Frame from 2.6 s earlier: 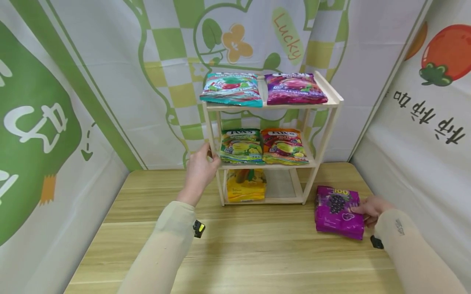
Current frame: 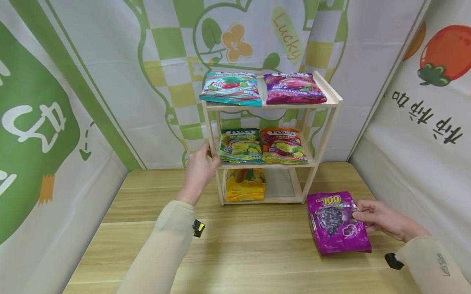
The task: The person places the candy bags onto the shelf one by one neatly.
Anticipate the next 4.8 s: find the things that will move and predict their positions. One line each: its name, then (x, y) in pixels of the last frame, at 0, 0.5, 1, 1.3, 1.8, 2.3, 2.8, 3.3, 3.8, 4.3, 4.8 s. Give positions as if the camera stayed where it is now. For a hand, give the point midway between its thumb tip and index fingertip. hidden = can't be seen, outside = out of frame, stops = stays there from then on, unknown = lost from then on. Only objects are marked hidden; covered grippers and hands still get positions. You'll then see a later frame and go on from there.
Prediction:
purple grape candy bag: (338, 222) (330, 222) (316, 217) (306, 216) (296, 211) (288, 204) (285, 198) (285, 192) (284, 187) stops
right hand: (349, 215) (342, 214) (327, 211) (317, 210) (306, 207) (298, 202) (294, 196) (292, 188) (290, 181) (290, 174) (286, 176)

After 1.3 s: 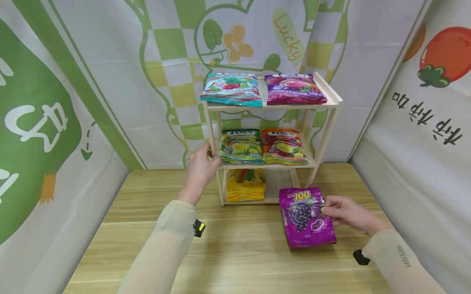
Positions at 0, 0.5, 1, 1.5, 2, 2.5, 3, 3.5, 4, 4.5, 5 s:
purple grape candy bag: (306, 216) (297, 211) (288, 204) (286, 198) (285, 192) (284, 187) stops
right hand: (318, 210) (307, 207) (298, 202) (295, 196) (292, 188) (290, 181) (290, 174) (287, 176) (287, 186) (285, 188) (284, 189)

